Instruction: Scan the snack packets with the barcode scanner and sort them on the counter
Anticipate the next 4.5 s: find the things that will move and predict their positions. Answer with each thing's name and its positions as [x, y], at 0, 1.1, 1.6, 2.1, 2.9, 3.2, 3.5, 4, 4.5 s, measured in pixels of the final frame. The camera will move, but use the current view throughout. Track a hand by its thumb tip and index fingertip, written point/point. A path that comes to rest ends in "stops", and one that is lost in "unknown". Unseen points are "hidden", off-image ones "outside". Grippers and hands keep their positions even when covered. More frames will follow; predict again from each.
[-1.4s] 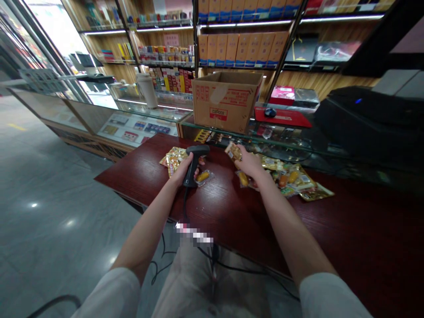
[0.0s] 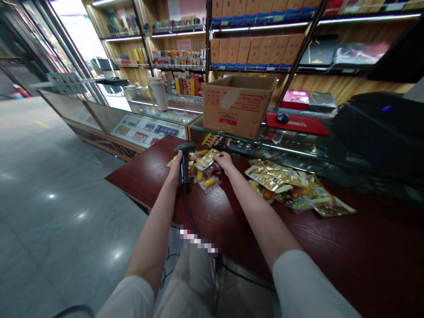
black barcode scanner: [184, 159] [203, 164] [183, 156] [185, 157] [187, 161] [186, 161] [182, 157] [185, 159] [190, 162]
gold foil snack packet: [207, 159] [246, 165] hidden hidden hidden hidden hidden hidden hidden
small yellow snack in clear wrapper: hidden hidden [208, 162] [208, 162] [210, 159] [208, 157] [231, 164] [245, 167] hidden
small red snack packet: [212, 170] [212, 170] [212, 170] [212, 170] [212, 170] [212, 170] [212, 170] [216, 171] [222, 158]
left hand: [181, 148]/[194, 157] [206, 153]/[214, 165] [181, 144]/[193, 155] [183, 145]/[192, 155] [187, 150]/[197, 158] [187, 149]/[197, 160] [176, 145]/[192, 156] [181, 147]/[196, 157] [188, 151]/[199, 158]
right hand: [213, 157]/[215, 156] [252, 164]/[256, 152] [225, 161]/[223, 154] [207, 154]/[207, 156] [211, 155]/[207, 154] [211, 153]/[207, 153] [234, 161]/[230, 158] [219, 177]/[213, 171] [222, 164]/[226, 157]

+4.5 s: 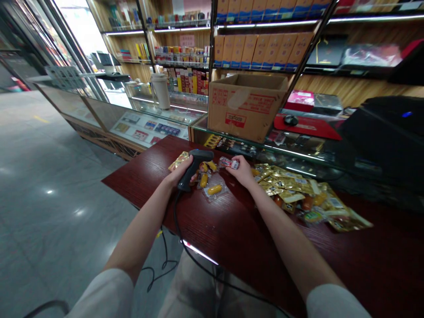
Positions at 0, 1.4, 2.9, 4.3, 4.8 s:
black barcode scanner: [193, 166] [184, 159] [193, 166] [188, 159] [199, 168]
small yellow snack in clear wrapper: [213, 166] [213, 166] [225, 158] hidden hidden
small yellow snack in clear wrapper: [215, 190] [215, 190] [215, 190] [228, 162] [227, 162]
left hand: [192, 154]/[203, 161] [180, 146]/[193, 157] [194, 154]/[204, 166] [190, 153]/[197, 161] [201, 159]/[207, 167]
right hand: [227, 168]/[231, 161] [249, 167]/[256, 165] [229, 160]/[226, 165] [227, 163]/[226, 163] [229, 163]/[227, 166]

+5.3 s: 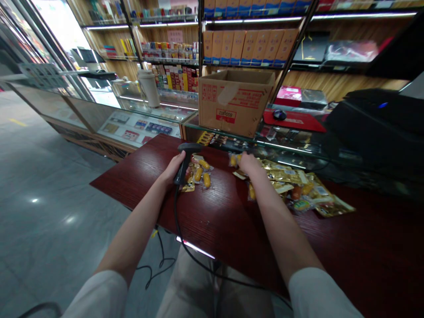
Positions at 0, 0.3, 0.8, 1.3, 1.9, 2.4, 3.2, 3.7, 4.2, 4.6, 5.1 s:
black barcode scanner: [185, 161] [181, 159] [182, 160] [185, 162] [187, 166] [176, 158] [174, 158] [177, 159] [180, 161] [181, 160] [184, 164]
small yellow snack in clear wrapper: [204, 164] [204, 164] [205, 164] [219, 162] [218, 161] [241, 158] hidden hidden hidden hidden hidden
small yellow snack in clear wrapper: [207, 180] [207, 180] [207, 180] [207, 180] [207, 180] [207, 180] [207, 180] [209, 174] [209, 179] [212, 172] [221, 162]
left hand: [186, 149]/[196, 159] [182, 147]/[191, 158] [183, 147]/[192, 159] [187, 151]/[197, 163] [189, 152]/[199, 166] [173, 145]/[184, 156] [170, 145]/[182, 155] [176, 146]/[187, 156] [180, 148]/[191, 160] [180, 148]/[191, 160] [185, 153]/[195, 165]
right hand: [240, 160]/[242, 156] [234, 161]/[235, 155] [202, 168]/[206, 161] [222, 161]/[221, 168] [224, 161]/[221, 167] [238, 159]/[244, 154] [208, 181]/[207, 171] [208, 182]/[211, 177] [212, 182]/[207, 173] [212, 179]/[208, 173] [223, 160]/[221, 161]

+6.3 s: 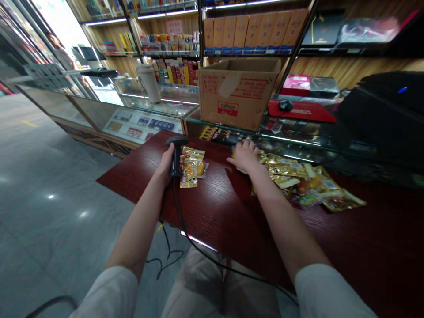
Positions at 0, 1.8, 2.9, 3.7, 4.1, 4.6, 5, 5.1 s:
black barcode scanner: hidden [192, 164] hidden [189, 160] [190, 163] [192, 164] [176, 152] [175, 152]
small yellow snack in clear wrapper: [201, 169] hidden [225, 154] hidden hidden hidden hidden hidden
gold foil snack packet: [189, 175] [189, 175] [207, 172] [219, 153] [219, 154] [221, 151] [226, 153] [225, 153]

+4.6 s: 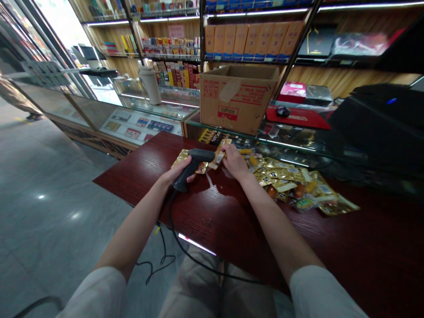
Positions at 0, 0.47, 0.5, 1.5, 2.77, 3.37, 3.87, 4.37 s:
black barcode scanner: [191, 166] [176, 154] [175, 154] [177, 155] [190, 163] [180, 156] [167, 155] [188, 161]
gold foil snack packet: [203, 167] [203, 167] [203, 167] [209, 169] [226, 150] [225, 156] [225, 155] hidden
small orange-red snack packet: [191, 161] [191, 161] [191, 161] [191, 161] [191, 161] [191, 161] [191, 161] [227, 155]
left hand: [193, 154]/[203, 163] [172, 143]/[186, 151] [171, 143]/[185, 151] [173, 144]/[186, 151] [190, 150]/[200, 159] [176, 144]/[189, 153] [163, 142]/[177, 150] [188, 147]/[198, 156]
right hand: [225, 156]/[217, 153] [222, 157]/[225, 151] [220, 157]/[223, 150] [204, 179]/[215, 165] [229, 157]/[230, 148] [223, 157]/[223, 153] [187, 166]/[189, 159] [232, 150]/[224, 151]

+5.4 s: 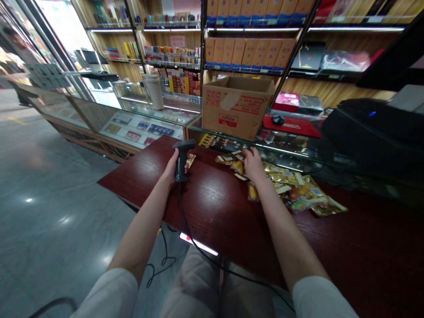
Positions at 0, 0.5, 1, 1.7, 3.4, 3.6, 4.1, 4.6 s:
black barcode scanner: [182, 157] [167, 156] [170, 156] [191, 167] [238, 173] [257, 172] [263, 171] [241, 178]
gold foil snack packet: [190, 161] [190, 161] [186, 158] [223, 153] hidden [226, 192] [220, 170] [207, 159]
left hand: [178, 146]/[192, 155] [160, 144]/[176, 150] [164, 145]/[178, 151] [190, 155]/[202, 168] unknown
right hand: [246, 157]/[241, 151] [201, 163]/[205, 155] [188, 164]/[196, 153] [223, 153]/[228, 151] [237, 174]/[238, 169] [254, 172]/[255, 168] [258, 173]/[259, 167] [235, 181]/[235, 177]

